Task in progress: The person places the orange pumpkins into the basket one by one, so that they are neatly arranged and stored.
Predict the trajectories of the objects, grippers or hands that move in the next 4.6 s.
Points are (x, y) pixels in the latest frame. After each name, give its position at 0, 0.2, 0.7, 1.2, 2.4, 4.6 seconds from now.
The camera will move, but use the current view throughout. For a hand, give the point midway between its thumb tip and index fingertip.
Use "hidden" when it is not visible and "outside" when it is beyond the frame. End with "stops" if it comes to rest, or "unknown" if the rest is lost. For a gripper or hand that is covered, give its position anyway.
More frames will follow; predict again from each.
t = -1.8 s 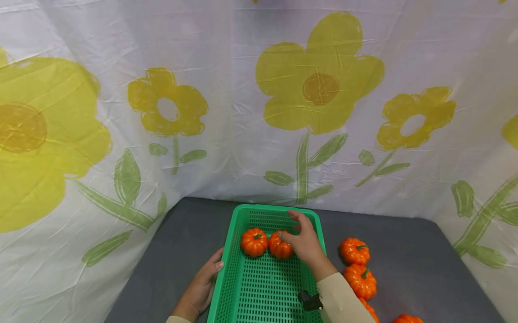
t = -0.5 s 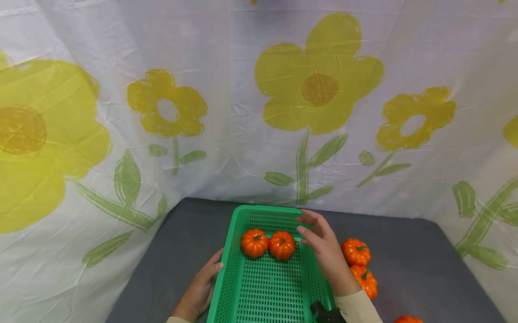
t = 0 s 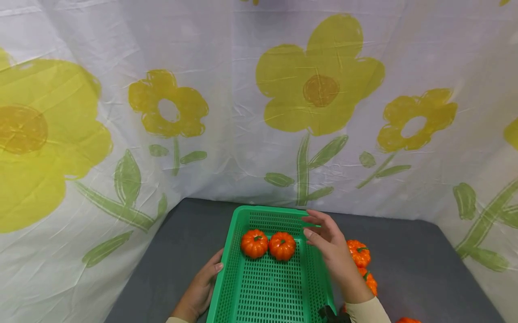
right hand: (301, 219) (307, 219) (322, 223) (339, 228) (386, 251) unknown

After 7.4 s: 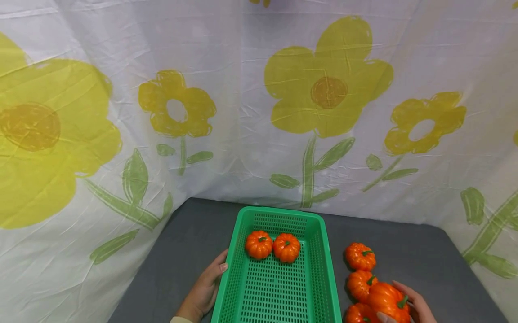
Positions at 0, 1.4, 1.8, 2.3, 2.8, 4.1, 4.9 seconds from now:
small orange pumpkin: (388, 303) (359, 279) (353, 278) (348, 275) (341, 271) (315, 262) (296, 258)
right hand: (382, 291) (353, 269) (347, 268) (341, 265) (333, 262) (306, 254) (288, 250)

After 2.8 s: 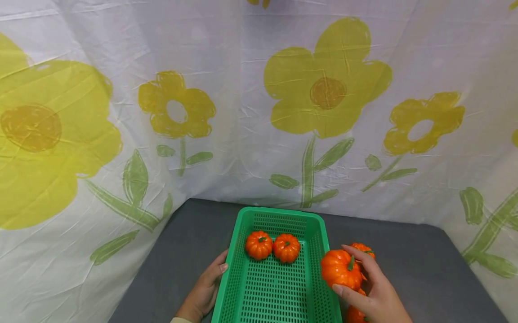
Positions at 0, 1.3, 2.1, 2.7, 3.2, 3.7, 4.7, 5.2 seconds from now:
small orange pumpkin: (341, 271) (314, 262) (296, 258) (289, 256) (273, 258) (263, 255) (250, 269) (251, 271)
right hand: (333, 262) (306, 254) (288, 250) (280, 249) (263, 252) (253, 249) (240, 263) (241, 269)

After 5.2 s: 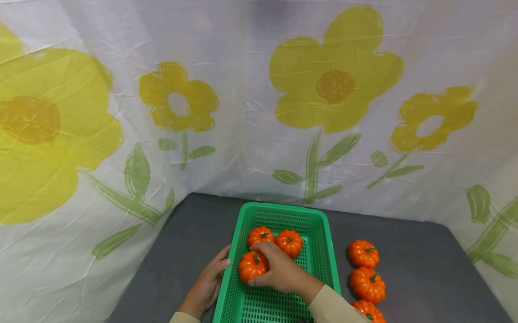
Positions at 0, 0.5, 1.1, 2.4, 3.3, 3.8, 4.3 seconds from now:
right hand: (244, 265) (245, 268) (249, 263) (252, 244) (267, 230) (284, 230) (304, 232)

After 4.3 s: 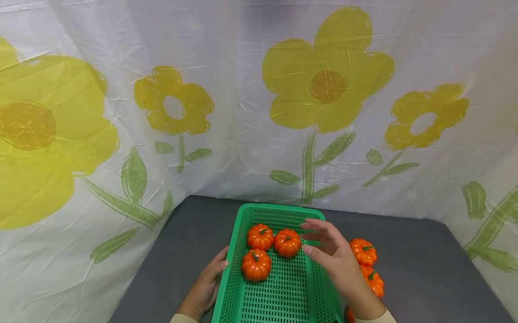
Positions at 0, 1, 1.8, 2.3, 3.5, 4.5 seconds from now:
small orange pumpkin: (351, 315) (351, 315) (351, 315) (351, 315) (368, 321) (371, 311)
right hand: (300, 232) (350, 250) (359, 279) (353, 294) (356, 310) (361, 297)

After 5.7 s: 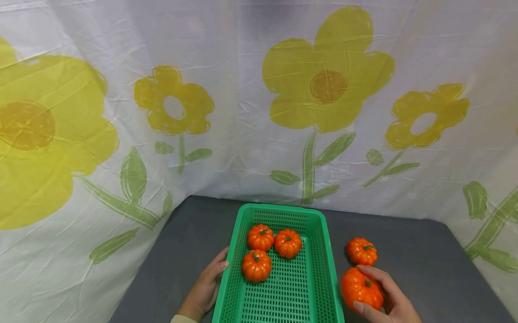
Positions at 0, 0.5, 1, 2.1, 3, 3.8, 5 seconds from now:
small orange pumpkin: (361, 290) (352, 287) (341, 286) (316, 276) (300, 268) (287, 257) (284, 265)
right hand: (350, 279) (341, 276) (330, 277) (305, 270) (290, 262) (276, 252) (272, 263)

